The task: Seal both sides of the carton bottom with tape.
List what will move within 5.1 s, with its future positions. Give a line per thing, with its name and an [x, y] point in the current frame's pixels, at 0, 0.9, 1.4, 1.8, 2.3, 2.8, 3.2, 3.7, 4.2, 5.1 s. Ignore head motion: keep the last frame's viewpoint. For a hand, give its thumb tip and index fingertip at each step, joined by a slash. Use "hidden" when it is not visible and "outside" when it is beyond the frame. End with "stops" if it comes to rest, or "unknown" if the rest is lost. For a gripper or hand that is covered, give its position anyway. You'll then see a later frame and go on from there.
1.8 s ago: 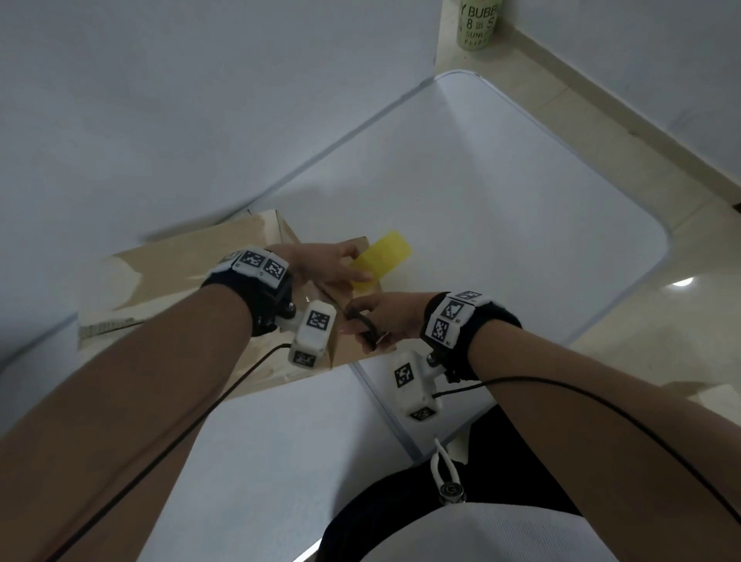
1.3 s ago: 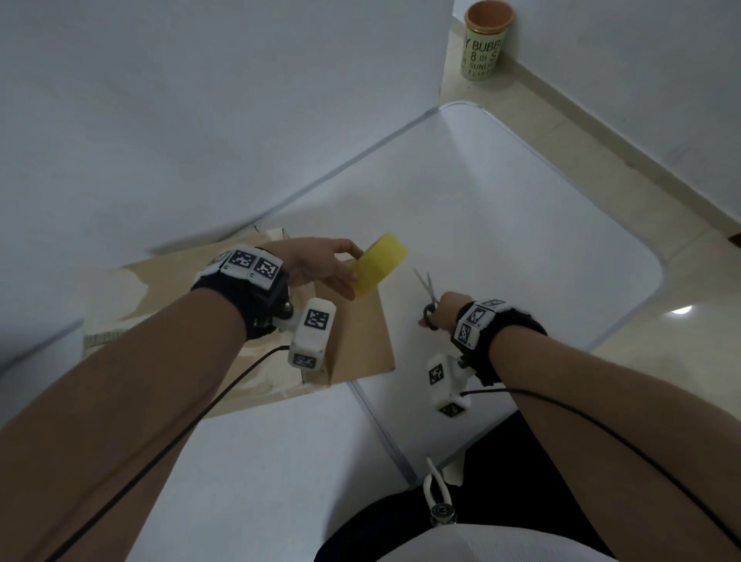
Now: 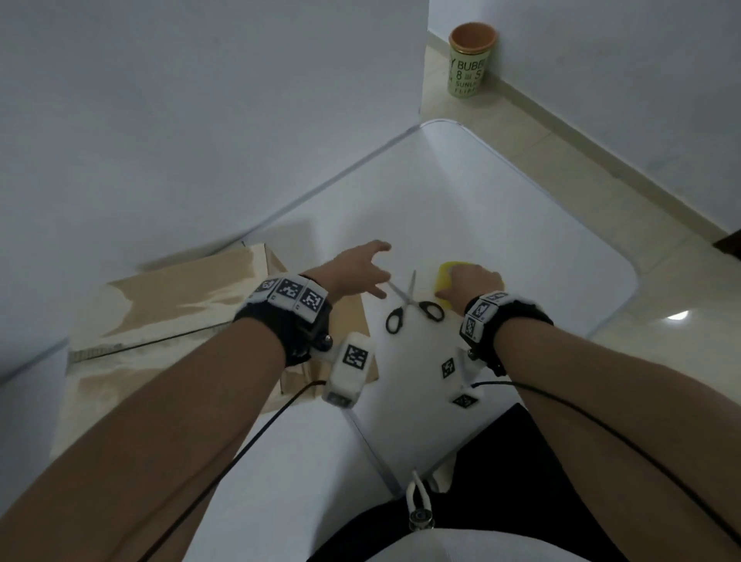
brown cardboard carton: [214, 334] [191, 350] [189, 350] [193, 347] [200, 344] [265, 343] [271, 347] [266, 354] [241, 406] [254, 393]
yellow tape roll: [449, 279] [478, 287] [478, 287] [478, 287] [478, 287] [481, 287] [480, 290] [386, 232] [253, 336] [280, 317]
black-handled scissors: [411, 305] [411, 305] [411, 305] [411, 305] [385, 308] [442, 350] stops
left hand: [390, 275]/[392, 249] [240, 305]/[245, 282] [242, 310]/[246, 283] [249, 311]/[251, 282] [299, 334]/[265, 280] [342, 378]/[337, 305] [336, 383]/[349, 311] [332, 396]/[330, 314] [226, 387]/[235, 352] [235, 308]/[231, 307]
right hand: [438, 290]/[452, 287] [299, 297]/[290, 319] [313, 313]/[301, 305] [297, 341]/[288, 338] [407, 302]/[401, 292] [449, 306]/[454, 284] [482, 314]/[475, 311] [378, 214]/[388, 229] [216, 321]/[252, 305] [231, 296]/[275, 302]

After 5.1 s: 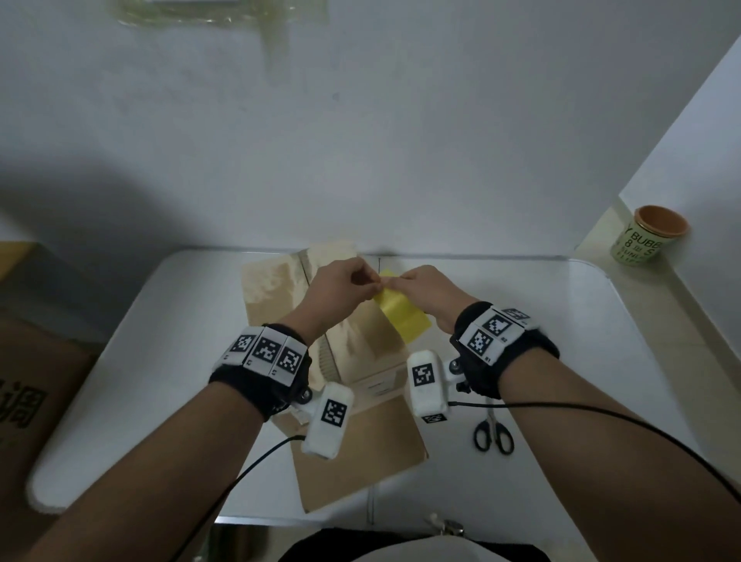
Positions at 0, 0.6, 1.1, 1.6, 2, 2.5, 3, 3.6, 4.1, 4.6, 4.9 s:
yellow tape roll: [401, 308] [411, 313] [381, 308] [369, 309] [366, 311] [391, 303] [400, 306] [403, 303] [406, 312] [388, 323] [425, 347]
left hand: [378, 285]/[375, 283] [388, 302]/[397, 269] [359, 291]/[369, 259] [346, 292]/[357, 256] [343, 297]/[359, 268] [383, 289]/[382, 287] [379, 298]/[376, 296] [391, 285]/[383, 290] [391, 304]/[385, 302] [354, 291]/[348, 291] [331, 311]/[325, 311]
right hand: [382, 276]/[399, 300] [407, 282]/[402, 291] [390, 286]/[391, 286] [371, 277]/[361, 290] [376, 291]/[362, 299] [390, 286]/[388, 292] [394, 315]/[387, 304] [396, 311]/[390, 300] [404, 317]/[390, 307] [377, 305]/[381, 319] [384, 340]/[416, 327]

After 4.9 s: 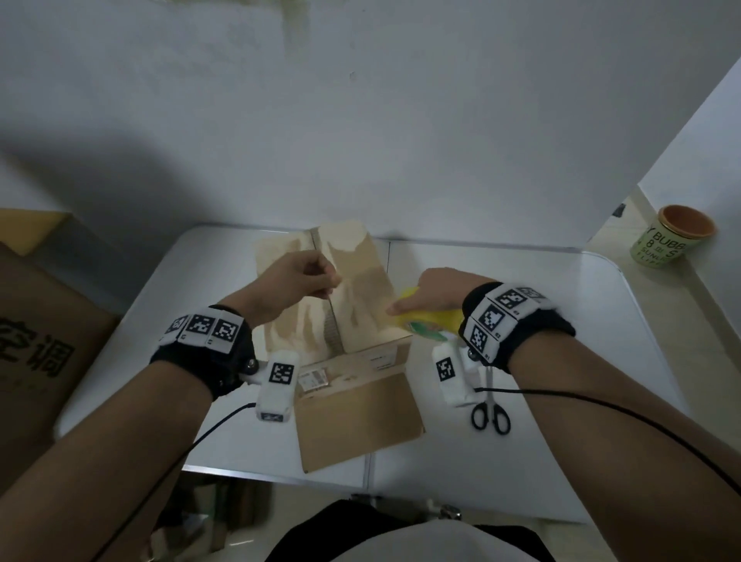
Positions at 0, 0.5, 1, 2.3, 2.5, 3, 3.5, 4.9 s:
yellow tape roll: [424, 316] [425, 343] [404, 357] hidden hidden [400, 322] [404, 324] [364, 360]
left hand: [337, 280]/[332, 280] [284, 335]/[280, 334] [259, 371]/[254, 374] [254, 375]/[251, 377] [254, 374]/[251, 378] [291, 351]/[285, 352] [319, 365]/[315, 349] [269, 367]/[269, 365]
right hand: [386, 310]/[419, 302] [389, 346]/[417, 324] [363, 359]/[392, 339] [345, 331]/[351, 345] [342, 333]/[349, 342] [342, 336]/[351, 344] [337, 338]/[346, 344] [346, 346]/[355, 330]

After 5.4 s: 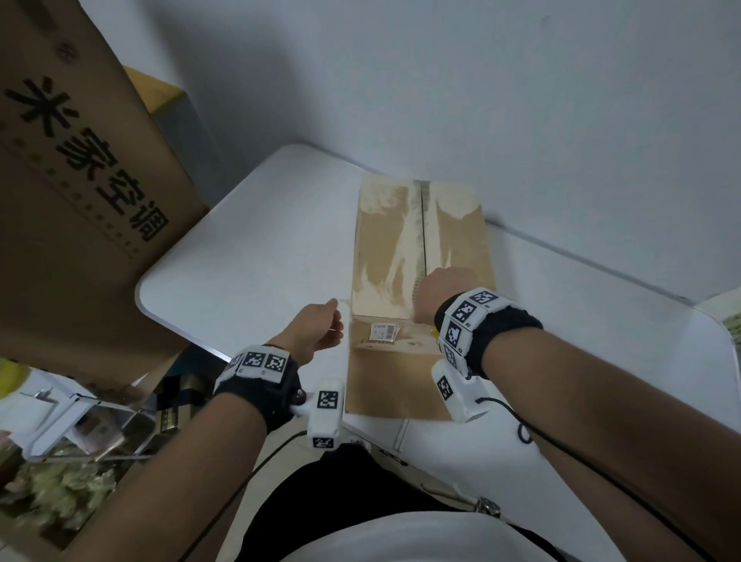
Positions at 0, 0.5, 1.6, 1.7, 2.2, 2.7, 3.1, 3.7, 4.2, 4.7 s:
yellow tape roll: [438, 330] [438, 328] [481, 337] [486, 338] [533, 328] [525, 317] [518, 313] [519, 319] [532, 320] [564, 317]
left hand: [334, 299]/[341, 316] [357, 281]/[349, 306] [409, 324]/[420, 306] [408, 327]/[410, 310] [409, 322]/[404, 309] [408, 328]/[409, 314] [429, 330]/[422, 306] [489, 325]/[478, 317] [478, 323]/[477, 317] [541, 330]/[539, 315]
right hand: [421, 305]/[430, 298] [420, 305]/[428, 299] [458, 337]/[475, 331] [465, 343]/[493, 331] [517, 328]/[543, 329] [516, 322]/[533, 317] [511, 321]/[522, 314] [508, 326]/[520, 325] [529, 325]/[542, 319] [555, 321]/[552, 327]

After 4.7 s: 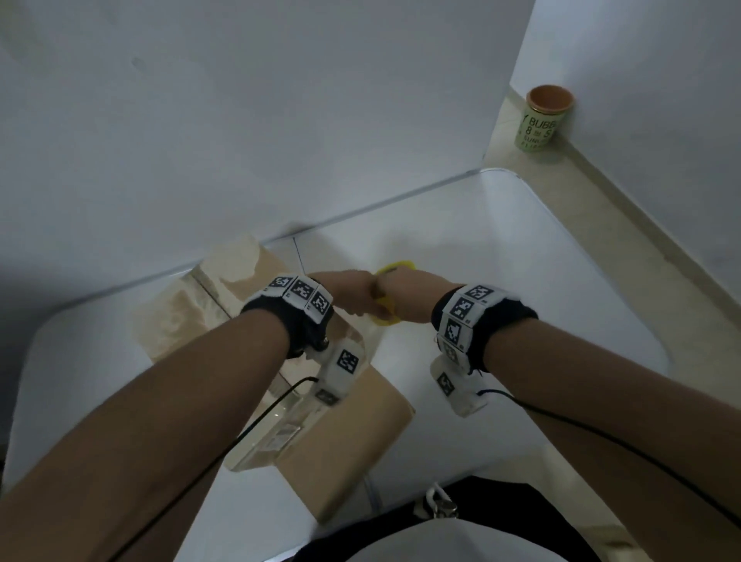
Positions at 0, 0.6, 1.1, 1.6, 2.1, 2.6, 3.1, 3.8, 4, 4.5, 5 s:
yellow tape roll: [394, 290] [394, 288] [397, 284] [397, 284] [404, 284] [416, 274] [405, 265] [410, 268] [409, 266] [408, 263] [396, 244]
black-handled scissors: [465, 374] [465, 374] [454, 359] [426, 324] [391, 329] [388, 339] [410, 337] [411, 331] [403, 323] [407, 320] [454, 318]
left hand: [387, 316]/[380, 299] [395, 304]/[390, 299] [398, 296]/[386, 294] [396, 295]/[388, 293] [401, 297]/[393, 295] [401, 303]/[397, 291] [401, 278]/[397, 274] [402, 282]/[403, 277] [397, 289]/[401, 276] [395, 288]/[400, 273] [388, 273]/[389, 255]
right hand: [389, 304]/[394, 305] [484, 350]/[485, 343] [460, 368]/[469, 360] [409, 320]/[406, 330] [366, 326]/[375, 329] [363, 335]/[362, 346] [400, 345]/[397, 344] [400, 344]/[398, 341] [391, 334]/[390, 333] [395, 330]/[398, 333] [433, 335]/[452, 339]

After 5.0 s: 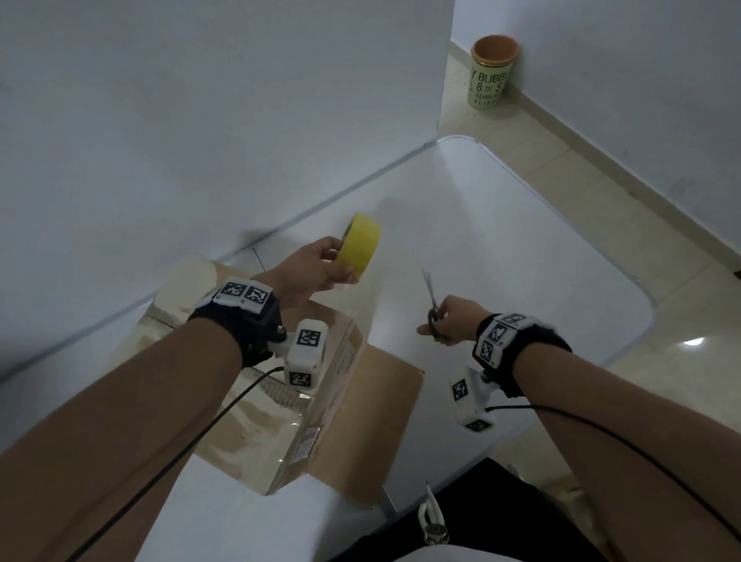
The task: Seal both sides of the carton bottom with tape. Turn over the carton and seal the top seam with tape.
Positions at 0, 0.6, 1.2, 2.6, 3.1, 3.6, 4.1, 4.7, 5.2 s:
yellow tape roll: [357, 246] [382, 256] [478, 242] [488, 261] stops
black-handled scissors: [434, 308] [428, 289] stops
left hand: [357, 276]/[354, 255] [369, 280]/[375, 258] [419, 226]/[424, 214] [312, 419]/[292, 414] [318, 418]/[285, 421] [316, 419]/[284, 420] [316, 418]/[286, 418] [315, 415]/[286, 419] [186, 369]/[181, 350]
right hand: [416, 329]/[436, 329] [421, 263]/[417, 221] [468, 263]/[481, 236] [307, 393]/[321, 407] [355, 302]/[358, 318] [339, 305]/[336, 313] [354, 313]/[353, 328] [333, 311]/[343, 325] [321, 323]/[346, 335]

